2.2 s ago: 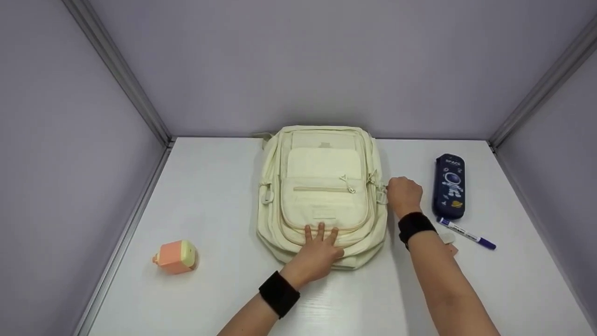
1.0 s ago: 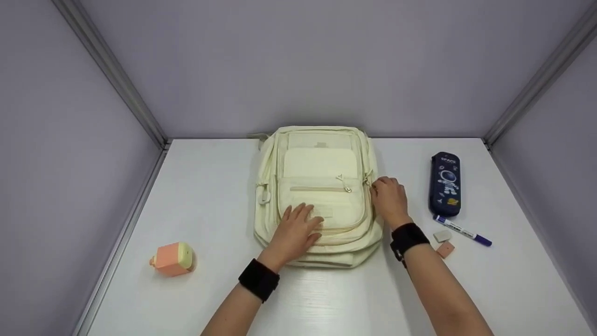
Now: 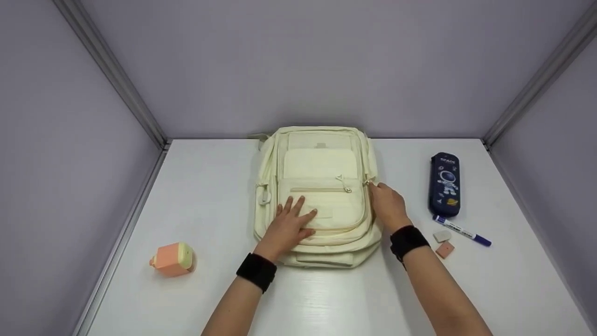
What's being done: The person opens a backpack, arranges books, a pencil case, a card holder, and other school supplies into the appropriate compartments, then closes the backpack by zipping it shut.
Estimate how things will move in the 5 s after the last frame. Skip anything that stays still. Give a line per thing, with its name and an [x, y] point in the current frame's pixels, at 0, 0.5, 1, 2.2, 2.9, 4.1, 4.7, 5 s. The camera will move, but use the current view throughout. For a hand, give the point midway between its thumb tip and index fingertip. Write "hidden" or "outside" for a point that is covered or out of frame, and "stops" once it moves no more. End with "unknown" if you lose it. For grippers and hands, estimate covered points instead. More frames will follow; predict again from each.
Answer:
right hand: [370, 187] [370, 193] [373, 201] [374, 219] [369, 210] [363, 239] [347, 249] [336, 248]

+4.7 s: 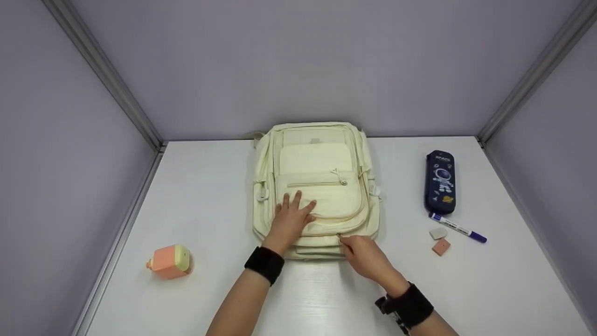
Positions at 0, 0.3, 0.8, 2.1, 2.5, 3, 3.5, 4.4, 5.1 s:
right hand: [344, 248] [332, 247] [317, 250] [308, 253] [327, 225] [327, 231] [329, 234] stops

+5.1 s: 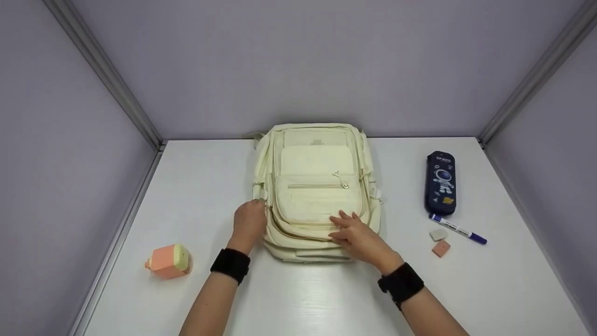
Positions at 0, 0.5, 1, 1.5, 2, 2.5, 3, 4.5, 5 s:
left hand: [263, 207] [264, 195] [266, 190] [267, 193] [266, 188] [267, 182] [266, 179] [304, 214] [302, 205]
right hand: [332, 238] [332, 238] [333, 238] [334, 238] [333, 238] [334, 239] [334, 239] [335, 211] [335, 207]

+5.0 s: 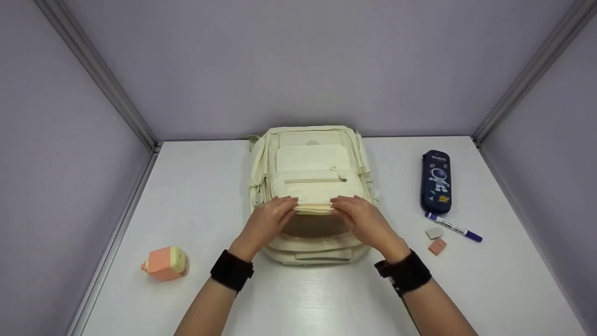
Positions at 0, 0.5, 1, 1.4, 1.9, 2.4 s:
left hand: [299, 207] [297, 195] [295, 179] [289, 178] [279, 168] [277, 165]
right hand: [332, 208] [345, 195] [350, 175] [346, 158] [352, 153] [399, 164]

